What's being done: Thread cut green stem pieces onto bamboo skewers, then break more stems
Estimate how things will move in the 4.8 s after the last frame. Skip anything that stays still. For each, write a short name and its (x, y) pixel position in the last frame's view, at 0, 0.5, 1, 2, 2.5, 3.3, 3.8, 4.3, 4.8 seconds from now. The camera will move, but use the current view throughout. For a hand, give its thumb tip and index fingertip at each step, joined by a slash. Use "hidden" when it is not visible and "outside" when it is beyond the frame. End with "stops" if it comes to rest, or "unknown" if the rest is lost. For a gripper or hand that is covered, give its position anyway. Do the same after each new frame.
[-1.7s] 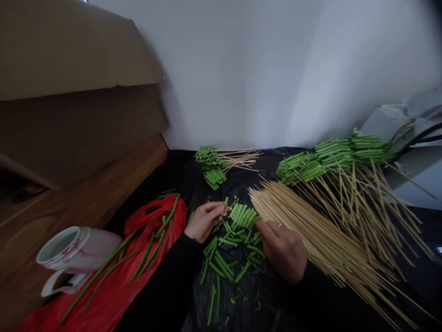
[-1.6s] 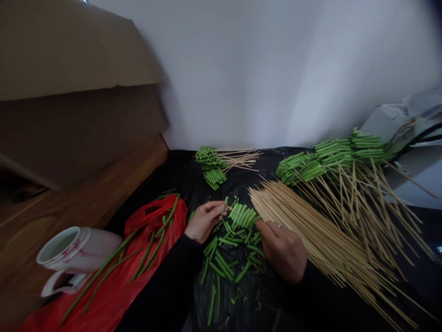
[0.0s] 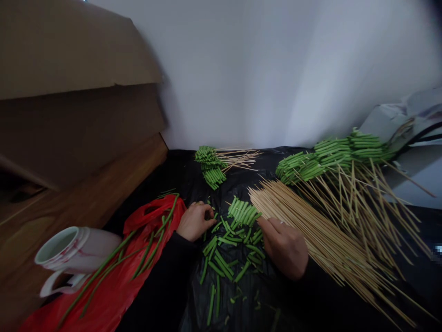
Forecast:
cut green stem piece: hidden hidden (216, 202) (223, 203) (223, 203) (225, 204) (225, 205) (228, 207) (227, 208)
left hand: (216, 220)/(213, 219) (216, 218)/(216, 217) (218, 201)/(216, 199) (222, 205)/(224, 202) (223, 204)/(224, 202) (225, 205)/(225, 203) (226, 207)/(225, 207) (229, 210)/(228, 209) (226, 208)/(226, 207)

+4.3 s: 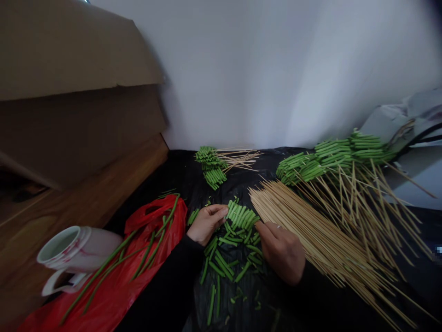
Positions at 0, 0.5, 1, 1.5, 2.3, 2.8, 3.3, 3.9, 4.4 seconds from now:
bamboo skewer full of green stem pieces: (243, 217) (242, 217) (224, 196) (213, 159) (211, 152) stops
cut green stem piece: (229, 207) (227, 208) (207, 195) (196, 160) hidden hidden hidden hidden hidden
left hand: (230, 210)/(228, 209) (227, 208)/(226, 208) (207, 195)/(205, 194) (195, 161)/(193, 162) (202, 153)/(197, 152) (209, 193)/(209, 191) (208, 194)/(208, 194) stops
right hand: (264, 232)/(255, 227) (262, 230)/(254, 222) (266, 222)/(261, 205) (264, 227)/(254, 209) (285, 205)/(278, 200) (306, 201)/(303, 204) (309, 205)/(309, 210) (312, 204)/(311, 209) (308, 201)/(309, 207)

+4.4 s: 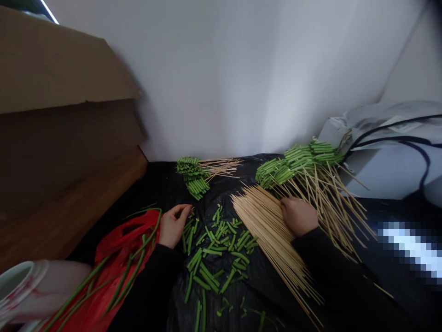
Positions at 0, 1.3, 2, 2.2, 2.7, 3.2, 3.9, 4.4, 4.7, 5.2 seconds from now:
right hand: (283, 204)/(285, 209) (282, 207)/(280, 209) (282, 206)/(283, 210) (282, 205)/(283, 209) (276, 209)/(279, 215) (277, 206)/(278, 211) stops

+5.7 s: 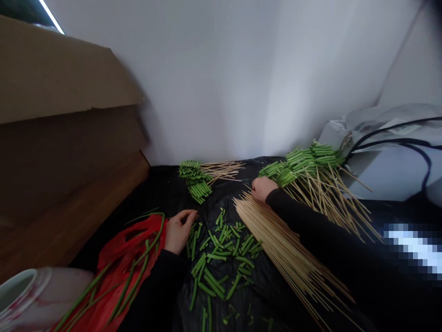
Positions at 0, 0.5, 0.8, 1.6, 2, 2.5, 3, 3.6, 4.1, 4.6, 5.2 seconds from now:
thin bamboo skewer: (251, 191) (252, 186) (253, 182) (238, 230) (243, 229) (242, 235) (238, 240) (236, 243) (237, 243) (236, 246) (237, 250)
thick pale green stem piece: hidden hidden hidden hidden hidden hidden (216, 228) (218, 233) (218, 234) (219, 235) (220, 240)
left hand: (197, 212)/(198, 213) (198, 212)/(199, 214) (198, 212)/(199, 213) (198, 215)/(200, 212) (218, 244)/(217, 243) (219, 259)/(219, 258) (213, 236)/(216, 229) (217, 238)/(218, 233) (217, 239)/(218, 233) (219, 241)/(220, 237) (220, 247)/(218, 242)

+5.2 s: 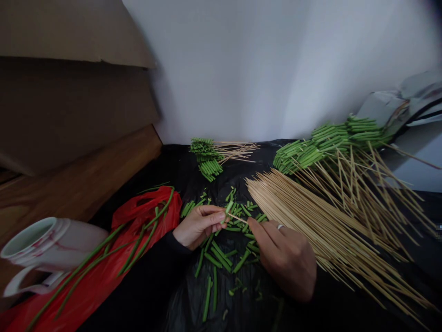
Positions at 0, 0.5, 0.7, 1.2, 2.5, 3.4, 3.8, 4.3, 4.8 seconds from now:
thin bamboo skewer: (247, 223) (242, 221) (241, 222) (259, 199) (257, 200) (245, 211) (246, 212) stops
thick pale green stem piece: (229, 211) (237, 216) (238, 216) (264, 201) (262, 202) (251, 216) stops
cut green stem piece: hidden hidden hidden (251, 236) (249, 232) (215, 201) stops
left hand: (229, 217)/(227, 214) (237, 221)/(236, 219) (239, 223)/(238, 221) (231, 217)/(230, 216) (242, 232)/(248, 232) (216, 202)/(219, 195) (216, 202)/(219, 195) (220, 204)/(221, 199) (219, 204)/(219, 202)
right hand: (261, 233)/(249, 220) (253, 231)/(247, 221) (257, 231)/(249, 225) (277, 211)/(269, 206) (273, 213)/(265, 206) (266, 224)/(255, 214) (269, 225)/(255, 214) (267, 228)/(254, 216) (266, 228)/(253, 217)

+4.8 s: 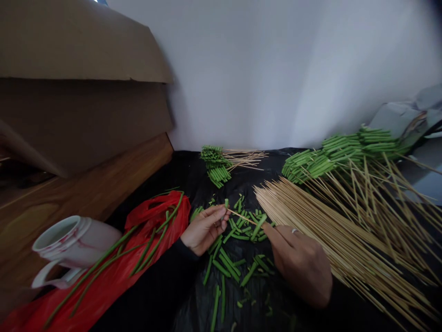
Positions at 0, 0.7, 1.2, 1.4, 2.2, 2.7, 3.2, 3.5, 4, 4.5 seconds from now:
thin bamboo skewer: (255, 223) (255, 227) (248, 230) (250, 225) (254, 219) stops
cut green stem piece: (227, 207) (231, 213) (248, 229) (252, 225) (256, 221) stops
cut green stem piece: hidden hidden hidden hidden hidden (214, 207) (224, 211) (224, 209) stops
left hand: (228, 211)/(228, 208) (234, 219)/(232, 217) (251, 235)/(247, 230) (249, 236)/(248, 226) (209, 224)/(200, 225) (221, 213)/(217, 215) (226, 214)/(226, 208) (225, 213)/(225, 205) (226, 214)/(223, 205) (224, 210)/(224, 203)
right hand: (276, 238)/(262, 225) (272, 241)/(260, 228) (263, 244)/(254, 233) (270, 238)/(260, 228) (277, 235)/(264, 224) stops

